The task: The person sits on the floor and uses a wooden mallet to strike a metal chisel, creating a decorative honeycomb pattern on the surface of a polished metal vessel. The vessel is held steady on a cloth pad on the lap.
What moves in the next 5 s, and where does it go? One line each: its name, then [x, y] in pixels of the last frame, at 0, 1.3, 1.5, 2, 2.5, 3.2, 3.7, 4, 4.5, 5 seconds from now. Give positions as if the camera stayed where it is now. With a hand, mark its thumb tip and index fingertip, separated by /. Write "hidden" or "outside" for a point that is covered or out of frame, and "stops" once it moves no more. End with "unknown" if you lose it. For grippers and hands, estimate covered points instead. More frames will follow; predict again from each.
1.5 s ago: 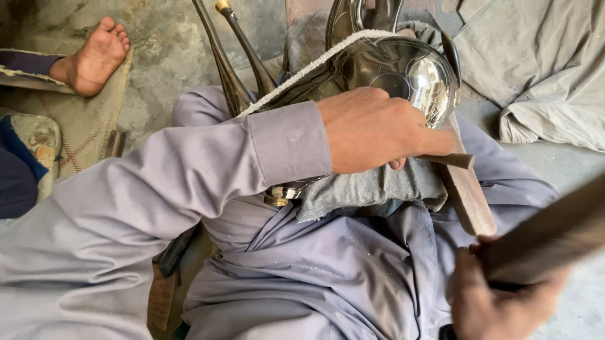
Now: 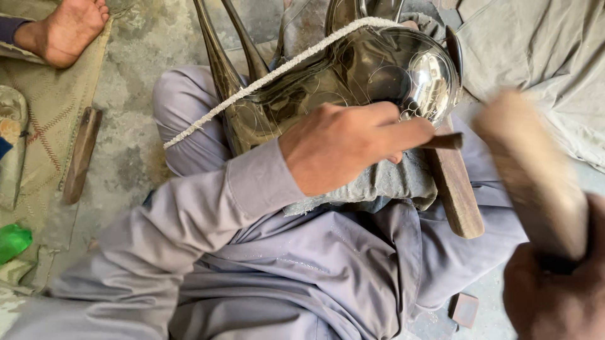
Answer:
wooden mallet: [534, 179] [444, 174] [493, 133] [563, 230] [545, 241] [445, 226] [493, 170] [495, 201] [463, 248] [549, 238]
metal chisel: [437, 141] [361, 140] [350, 140] [443, 167] [450, 180] [379, 170] [333, 163] [378, 177] [452, 199] [412, 153]
left hand: [404, 144]/[431, 130] [349, 153]/[344, 134] [372, 148]/[358, 128] [397, 155]/[429, 154] [410, 164]/[435, 164] [373, 186]/[369, 168] [367, 161]/[359, 153] [387, 171]/[400, 159] [425, 188]/[430, 184] [419, 174]/[431, 142]
right hand: [524, 234]/[563, 215] [566, 206]/[565, 144] [572, 200]/[577, 147] [522, 264]/[555, 233] [462, 264]/[513, 245] [537, 251]/[548, 205] [576, 229]/[582, 183] [594, 270]/outside [439, 282]/[472, 272] [493, 272]/[542, 263]

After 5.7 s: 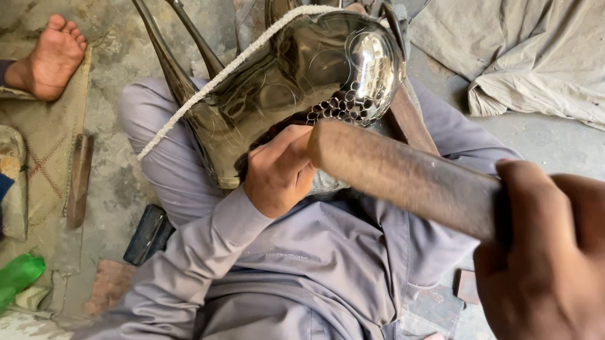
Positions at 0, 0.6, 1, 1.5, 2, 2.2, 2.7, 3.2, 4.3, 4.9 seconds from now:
wooden mallet: [416, 181] [410, 199] [344, 227] [459, 196] [475, 221] [531, 229] [452, 221] [440, 217] [437, 233] [407, 235]
metal chisel: hidden hidden [301, 158] [329, 166] [382, 166] [405, 166] [380, 61] [405, 165] [406, 186] [383, 194]
left hand: [320, 151]/[324, 137] [324, 161]/[314, 142] [331, 146]/[299, 140] [336, 156]/[328, 146] [348, 156]/[371, 150] [362, 153]/[395, 153] [381, 96]/[389, 57] [377, 169]/[401, 160] [397, 180]/[404, 182] [377, 187]/[373, 178]
right hand: [500, 217]/[504, 158] [484, 207]/[526, 167] [462, 219]/[469, 161] [505, 222]/[535, 181] [504, 228]/[535, 215] [457, 245]/[491, 235] [399, 240]/[433, 238] [373, 253]/[405, 237] [367, 241]/[387, 244] [349, 233]/[368, 228]

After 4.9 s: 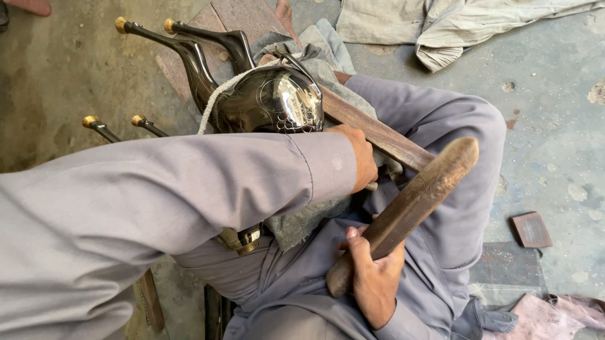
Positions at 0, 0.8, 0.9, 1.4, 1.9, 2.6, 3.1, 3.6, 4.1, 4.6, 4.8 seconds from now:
wooden mallet: [408, 210] [426, 199] [399, 189] [481, 185] [474, 202] [412, 198] [419, 208] [404, 183] [487, 178] [410, 185] [448, 178]
metal chisel: [370, 184] [372, 162] [366, 162] [343, 150] [354, 153] [375, 171] [376, 175] [373, 155] [354, 153] [354, 147] [325, 116]
left hand: [359, 181]/[356, 175] [347, 157]/[366, 154] [340, 156]/[364, 152] [336, 167]/[342, 140] [340, 168]/[341, 151] [374, 175]/[368, 166] [370, 178]/[367, 168] [350, 151]/[361, 148] [329, 161]/[352, 143] [332, 161]/[341, 146] [334, 138]/[328, 102]
right hand: [355, 233]/[374, 219] [373, 233]/[401, 222] [376, 246]/[399, 220] [435, 223]/[477, 208] [453, 222]/[503, 198] [375, 242]/[391, 224] [368, 228]/[391, 217] [382, 236]/[401, 200] [434, 229]/[482, 207] [427, 238]/[450, 196] [440, 231]/[476, 197]

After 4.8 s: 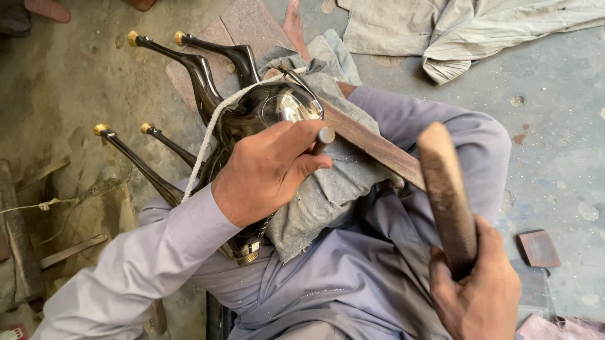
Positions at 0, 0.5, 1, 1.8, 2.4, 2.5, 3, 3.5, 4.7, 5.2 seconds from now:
wooden mallet: [449, 200] [505, 181] [444, 193] [438, 206] [421, 206] [423, 200] [511, 205] [460, 190] [483, 166] [438, 194]
metal chisel: [320, 142] [318, 167] [360, 159] [381, 169] [383, 170] [381, 167] [351, 158] [295, 133] [334, 153] [369, 152]
left hand: [330, 163]/[323, 129] [324, 177]/[321, 152] [337, 172]/[351, 156] [358, 174]/[375, 161] [360, 164]/[373, 164] [350, 159]/[365, 158] [323, 170]/[343, 154] [312, 153]/[299, 127] [327, 168]/[333, 142] [339, 164]/[367, 143]
right hand: [440, 254]/[477, 221] [452, 221]/[509, 193] [454, 243]/[488, 205] [397, 250]/[419, 230] [381, 254]/[407, 225] [391, 253]/[418, 220] [450, 254]/[470, 207] [460, 234]/[497, 198] [486, 219]/[522, 188] [447, 247]/[470, 209]

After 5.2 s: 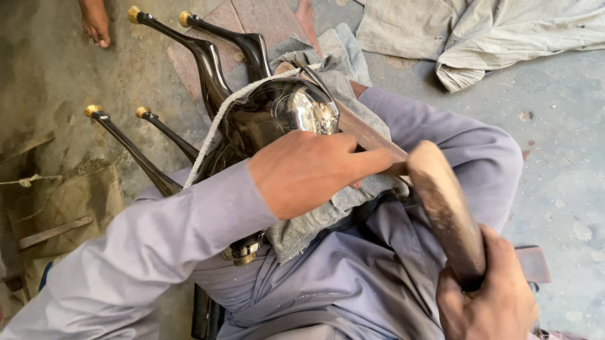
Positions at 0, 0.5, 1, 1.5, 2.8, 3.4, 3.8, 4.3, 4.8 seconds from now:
wooden mallet: [449, 212] [484, 223] [452, 203] [520, 213] [496, 186] [504, 179] [539, 192] [518, 182] [513, 182]
metal chisel: [390, 168] [388, 168] [379, 160] [384, 163] [237, 209] [311, 159] [318, 168] [350, 164] [380, 164]
left hand: [357, 178]/[389, 158] [359, 168]/[390, 162] [347, 159]/[388, 149] [352, 165]/[381, 152] [252, 213]/[242, 196] [331, 166]/[309, 148] [339, 173]/[316, 157] [352, 179]/[347, 151] [357, 172]/[379, 146]
right hand: [454, 267]/[482, 232] [440, 268]/[472, 248] [459, 247]/[483, 222] [452, 251]/[499, 221] [454, 220]/[463, 201] [459, 220]/[480, 198] [491, 202]/[565, 171] [516, 228]/[520, 182] [493, 229]/[548, 190]

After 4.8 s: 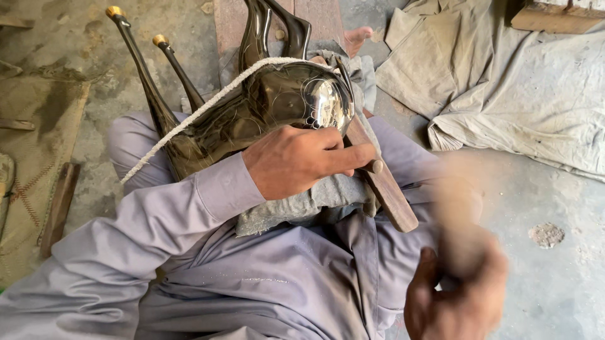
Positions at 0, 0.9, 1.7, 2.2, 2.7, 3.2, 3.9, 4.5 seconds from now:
wooden mallet: [461, 217] [500, 234] [513, 223] [456, 254] [510, 222] [486, 258] [421, 257] [481, 237]
metal chisel: [369, 165] [378, 148] [359, 152] [305, 165] [280, 124] [366, 156] [390, 183] [382, 175]
left hand: [346, 166]/[374, 150] [362, 157]/[392, 138] [339, 160]/[365, 141] [318, 163]/[314, 149] [313, 140]/[300, 114] [341, 157]/[370, 144] [383, 173]/[389, 177] [350, 160]/[380, 164]
right hand: [434, 251]/[484, 230] [419, 252]/[476, 229] [438, 231]/[485, 210] [456, 259]/[459, 210] [433, 257]/[463, 223] [431, 243]/[495, 229] [367, 275]/[398, 260] [412, 244]/[430, 257]

